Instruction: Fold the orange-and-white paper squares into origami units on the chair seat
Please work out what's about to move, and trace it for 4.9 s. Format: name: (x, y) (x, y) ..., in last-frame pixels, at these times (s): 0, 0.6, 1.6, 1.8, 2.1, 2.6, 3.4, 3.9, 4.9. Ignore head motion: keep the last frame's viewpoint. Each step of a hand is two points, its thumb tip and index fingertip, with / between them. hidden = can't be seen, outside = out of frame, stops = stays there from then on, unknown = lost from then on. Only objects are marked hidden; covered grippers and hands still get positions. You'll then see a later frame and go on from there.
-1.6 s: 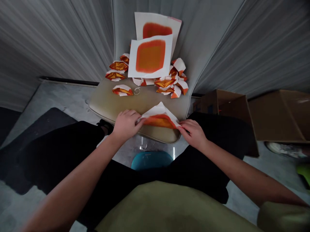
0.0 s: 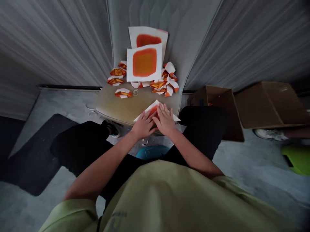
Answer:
orange-and-white folded paper square: (155, 112) (154, 112) (154, 120) (154, 120) (153, 119) (152, 114) (150, 114) (149, 111) (149, 108)
left hand: (158, 129)/(159, 118) (153, 122)/(150, 111) (150, 133)/(150, 127) (148, 133)/(149, 127) (147, 129)/(147, 127) (144, 120)/(144, 119) (157, 130)/(151, 118) (153, 128)/(148, 115) (148, 118)/(147, 111)
right hand: (157, 117)/(158, 106) (159, 112)/(161, 102) (167, 129)/(159, 126) (169, 131)/(161, 128) (164, 130)/(161, 125) (155, 115)/(156, 109) (152, 120)/(147, 113) (151, 122)/(147, 113) (153, 111)/(152, 106)

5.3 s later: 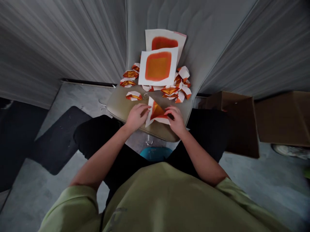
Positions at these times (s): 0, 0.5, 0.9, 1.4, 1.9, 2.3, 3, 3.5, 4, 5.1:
orange-and-white folded paper square: (156, 113) (158, 120) (156, 116) (157, 115) (156, 117) (156, 118) (163, 127) (162, 127) (162, 125) (163, 123)
left hand: (148, 110)/(150, 108) (156, 125)/(156, 118) (158, 128)/(155, 127) (155, 125)/(155, 123) (153, 126)/(153, 122) (149, 129)/(150, 122) (149, 128)/(157, 125) (149, 132)/(155, 131) (155, 125)/(157, 118) (161, 134)/(163, 127)
right hand: (166, 115)/(162, 115) (165, 129)/(163, 130) (166, 122)/(165, 123) (168, 122)/(174, 110) (158, 135)/(161, 119) (162, 130)/(164, 119) (166, 119)/(162, 118) (167, 125)/(164, 125) (166, 127)/(163, 125) (167, 131)/(163, 124)

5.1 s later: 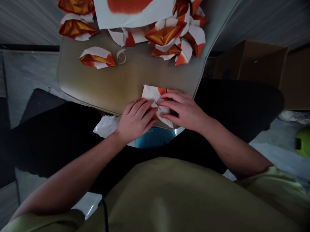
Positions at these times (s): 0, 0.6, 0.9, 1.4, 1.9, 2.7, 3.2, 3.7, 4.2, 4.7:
orange-and-white folded paper square: (156, 103) (153, 97) (151, 96) (151, 96) (152, 95) (151, 99) (151, 100) (152, 102) (151, 102) (149, 104)
left hand: (155, 121)/(156, 109) (150, 114)/(152, 102) (148, 108)/(149, 101) (149, 108)/(148, 95) (149, 110)/(159, 104) (146, 112)/(146, 97) (144, 115)/(146, 104) (145, 119)/(147, 104) (146, 120)/(145, 104) (146, 114)/(141, 104)
right hand: (163, 115)/(157, 105) (160, 112)/(156, 105) (163, 117)/(158, 110) (164, 115)/(159, 111) (163, 114)/(159, 110) (160, 112)/(157, 110) (160, 112)/(158, 111) (160, 111)/(158, 109) (152, 106)/(148, 103) (147, 110)/(143, 101)

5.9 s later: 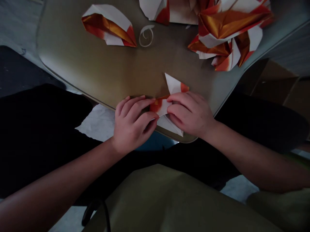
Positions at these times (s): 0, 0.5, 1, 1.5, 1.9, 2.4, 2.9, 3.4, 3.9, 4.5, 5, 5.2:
orange-and-white folded paper square: (166, 108) (164, 111) (167, 112) (170, 110) (177, 106) (178, 110) (183, 112) (182, 112) (183, 112) (183, 114) stops
left hand: (153, 117)/(155, 119) (150, 125)/(155, 120) (159, 120)/(158, 114) (159, 114)/(165, 110) (162, 113)/(166, 107) (171, 98)/(172, 91) (173, 101)/(185, 94) (178, 106)/(182, 99) (184, 109)/(185, 94) (179, 104)/(180, 100) (176, 105)/(182, 105) (177, 109)/(181, 106)
right hand: (170, 110)/(164, 111) (165, 110)/(161, 108) (165, 110)/(159, 106) (174, 111)/(173, 96) (190, 102)/(186, 99) (187, 99)/(186, 88) (201, 100)/(193, 95) (188, 105)/(183, 98) (185, 111)/(182, 93) (190, 98)/(183, 96) (190, 105)/(186, 103) (188, 106)/(184, 103)

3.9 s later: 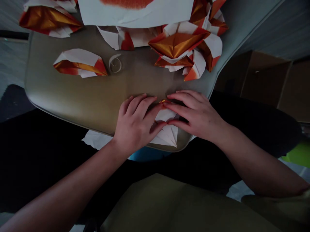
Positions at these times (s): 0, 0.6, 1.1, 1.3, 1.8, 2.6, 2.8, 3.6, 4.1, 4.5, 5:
orange-and-white folded paper square: (165, 124) (165, 126) (164, 126) (164, 127) (158, 127) (159, 140) (159, 143) (152, 125) (152, 125) (158, 127) (160, 127)
left hand: (165, 121)/(163, 106) (158, 117)/(159, 113) (156, 119)/(162, 118) (158, 122)/(162, 118) (142, 133)/(146, 127) (144, 146)/(151, 140) (145, 149)/(152, 143) (140, 132)/(134, 111) (142, 136)/(152, 126) (150, 151)/(153, 140) (156, 146)/(158, 137)
right hand: (168, 122)/(162, 105) (169, 110)/(163, 108) (171, 115)/(167, 114) (170, 117)/(166, 114) (168, 120)/(161, 115) (171, 148)/(163, 135) (171, 145)/(163, 135) (168, 127)/(165, 111) (158, 139)/(157, 126) (172, 117)/(162, 114) (171, 153)/(166, 142)

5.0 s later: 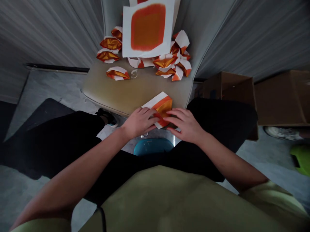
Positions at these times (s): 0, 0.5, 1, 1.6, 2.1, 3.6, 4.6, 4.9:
left hand: (157, 125)/(158, 120) (159, 116)/(154, 114) (152, 109)/(149, 108) (146, 106)/(149, 101) (148, 116)/(149, 114) (146, 102)/(149, 96) (152, 124)/(154, 118) (149, 123)/(154, 119)
right hand: (167, 127)/(163, 119) (166, 118)/(166, 119) (168, 115)/(167, 112) (166, 115)/(166, 113) (171, 109)/(168, 108) (169, 111)/(167, 109) (161, 104)/(163, 105) (165, 112)/(163, 108)

